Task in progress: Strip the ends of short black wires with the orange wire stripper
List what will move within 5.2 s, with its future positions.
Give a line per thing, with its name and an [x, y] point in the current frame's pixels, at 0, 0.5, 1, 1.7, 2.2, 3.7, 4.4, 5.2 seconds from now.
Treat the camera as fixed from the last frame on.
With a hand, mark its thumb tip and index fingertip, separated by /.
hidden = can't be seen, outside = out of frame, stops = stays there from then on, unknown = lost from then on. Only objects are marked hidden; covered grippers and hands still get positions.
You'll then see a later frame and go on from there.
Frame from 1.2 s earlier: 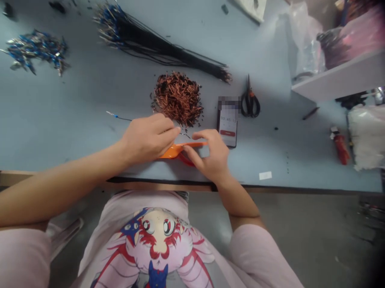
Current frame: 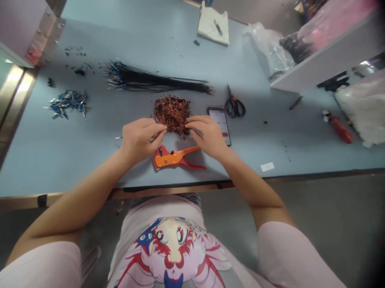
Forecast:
orange and red wire stripper: [173, 158] [173, 158] [173, 158] [173, 158] [174, 159] [185, 133] stops
short black wire with blue tip: [162, 132] [173, 141] [175, 144] [150, 118] [144, 111] [168, 138] stops
left hand: [164, 131]/[166, 132] [170, 141]/[169, 146] [173, 143]/[171, 148] [153, 118]/[154, 120] [147, 112]/[148, 108] [177, 139]/[179, 138] stops
right hand: [191, 130]/[184, 131] [184, 141]/[181, 143] [183, 142]/[182, 146] [198, 125]/[200, 130] [180, 172]/[177, 152] [194, 148]/[180, 147] [190, 150]/[180, 149] [188, 143]/[186, 149]

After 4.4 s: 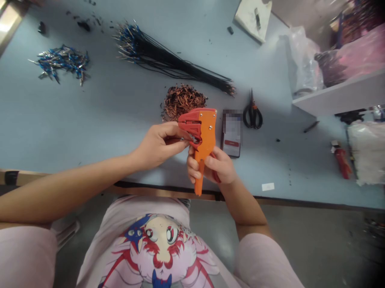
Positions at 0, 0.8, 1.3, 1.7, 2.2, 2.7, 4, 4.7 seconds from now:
orange and red wire stripper: [205, 139] [205, 137] [215, 127] [217, 129] [215, 129] [211, 129] [205, 137] [210, 134]
short black wire with blue tip: [179, 138] [178, 137] [151, 109] [163, 116] [162, 117] [163, 112] [167, 118] [163, 118]
left hand: [188, 142]/[193, 141] [190, 140]/[193, 138] [152, 111]/[147, 113] [167, 118]/[170, 116] [167, 121]/[168, 115] [172, 117]/[169, 113] [175, 121]/[173, 121] [173, 119]/[169, 125]
right hand: [205, 158]/[190, 153] [204, 149]/[197, 153] [218, 136]/[201, 135] [217, 137]/[201, 135] [216, 138]/[200, 134] [208, 142]/[198, 137] [197, 151]/[194, 149] [207, 154]/[194, 144]

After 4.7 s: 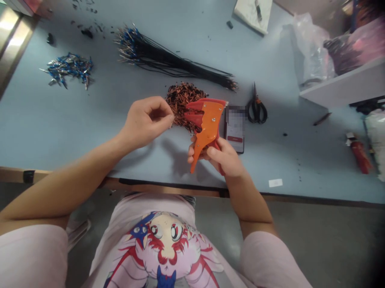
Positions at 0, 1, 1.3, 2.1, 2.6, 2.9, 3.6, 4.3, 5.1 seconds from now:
orange and red wire stripper: [209, 128] [172, 156] [180, 155] [180, 155] [173, 156] [208, 120] [204, 130] [204, 131] [208, 128]
short black wire with blue tip: [164, 116] [169, 119] [180, 133] [160, 104] [158, 101] [154, 92] [169, 115] [168, 117] [170, 118]
left hand: [173, 116]/[169, 122] [174, 117]/[174, 122] [183, 135]/[178, 138] [167, 104]/[161, 109] [165, 101]/[161, 107] [156, 90]/[154, 96] [175, 115]/[177, 119] [175, 116]/[176, 121] [176, 120]/[178, 122]
right hand: [207, 149]/[195, 140] [176, 164]/[176, 150] [194, 144]/[197, 137] [211, 132]/[201, 120] [181, 169]/[180, 149] [207, 143]/[202, 129] [207, 145]/[190, 144] [205, 144]/[194, 147] [211, 144]/[196, 149]

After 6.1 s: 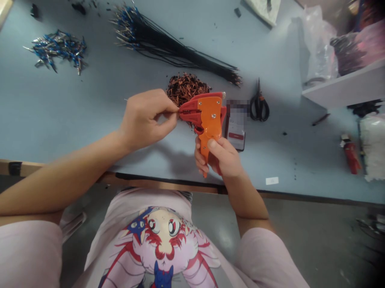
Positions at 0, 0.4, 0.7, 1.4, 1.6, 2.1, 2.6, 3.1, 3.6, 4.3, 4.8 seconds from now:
orange and red wire stripper: [210, 126] [209, 127] [212, 126] [214, 126] [214, 127] [211, 127] [220, 119] [170, 151] [178, 151] stops
short black wire with blue tip: [171, 112] [170, 115] [171, 114] [172, 113] [172, 114] [170, 115] [165, 107] [154, 85] [183, 127] [184, 129] [166, 94]
left hand: [175, 114]/[176, 119] [173, 117]/[175, 123] [174, 115]/[177, 122] [176, 114]/[173, 121] [176, 114]/[174, 121] [173, 116]/[171, 123] [171, 106]/[167, 115] [161, 83]/[161, 92] [188, 132]/[185, 134] [182, 130]/[180, 136] [168, 92]/[164, 97]
right hand: [207, 139]/[199, 147] [206, 141]/[202, 153] [209, 142]/[200, 153] [213, 141]/[196, 150] [212, 143]/[197, 152] [210, 142]/[199, 155] [225, 140]/[196, 137] [173, 159]/[175, 142] [197, 138]/[198, 132] [205, 137]/[202, 142] [219, 125]/[211, 125]

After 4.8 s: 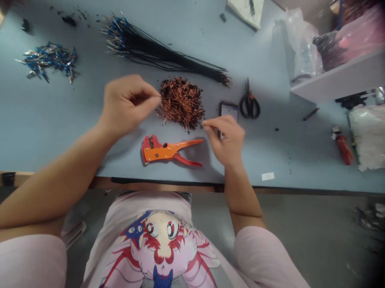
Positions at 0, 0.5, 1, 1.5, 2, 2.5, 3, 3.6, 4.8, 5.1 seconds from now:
orange and red wire stripper: [167, 152] [167, 152] [167, 152] [167, 151] [207, 109] [204, 123] [197, 126] [198, 128] [224, 108] [242, 104]
short black wire with blue tip: [155, 97] [171, 119] [156, 82] [154, 82] [162, 96] [178, 120] [176, 129] [177, 130] [158, 112] [174, 132]
left hand: [157, 95]/[154, 100] [174, 119]/[174, 122] [154, 85]/[150, 88] [152, 89]/[150, 90] [166, 99]/[162, 99] [179, 124]/[180, 123] [176, 132]/[190, 132] [177, 131]/[190, 135] [160, 116]/[160, 117] [178, 136]/[171, 137]
right hand: [210, 124]/[203, 125] [197, 127]/[189, 128] [175, 166]/[175, 142] [174, 158]/[174, 144] [214, 120]/[195, 119] [212, 137]/[188, 139] [208, 135]/[182, 143] [207, 129]/[187, 145] [232, 109]/[208, 122] [246, 102]/[222, 112]

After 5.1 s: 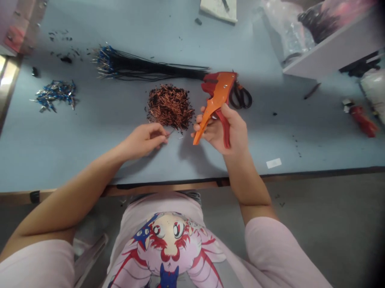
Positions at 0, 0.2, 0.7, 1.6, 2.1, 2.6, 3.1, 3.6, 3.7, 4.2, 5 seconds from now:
orange and red wire stripper: [217, 99] [217, 97] [155, 173] [160, 168] [160, 168] [160, 168] [160, 168] [160, 168] [160, 168] [158, 169] [192, 112]
short black wire with blue tip: [166, 136] [146, 113] [111, 87] [138, 97] [143, 102] [145, 112] [150, 112] [148, 109] [146, 110] [136, 98] [151, 111]
left hand: [170, 139]/[165, 141] [146, 111]/[146, 111] [111, 94]/[111, 91] [138, 105]/[136, 104] [142, 107]/[140, 107] [147, 113]/[145, 112] [151, 113]/[150, 113] [147, 111]/[145, 110] [147, 111]/[145, 109] [139, 93]/[137, 89] [158, 112]/[152, 110]
right hand: [222, 97]/[204, 110] [212, 110]/[201, 113] [161, 180]/[160, 167] [164, 152]/[159, 135] [165, 152]/[160, 146] [189, 140]/[184, 145] [184, 134]/[170, 130] [180, 141]/[170, 141] [176, 141]/[167, 137] [171, 178]/[168, 164] [194, 131]/[184, 125]

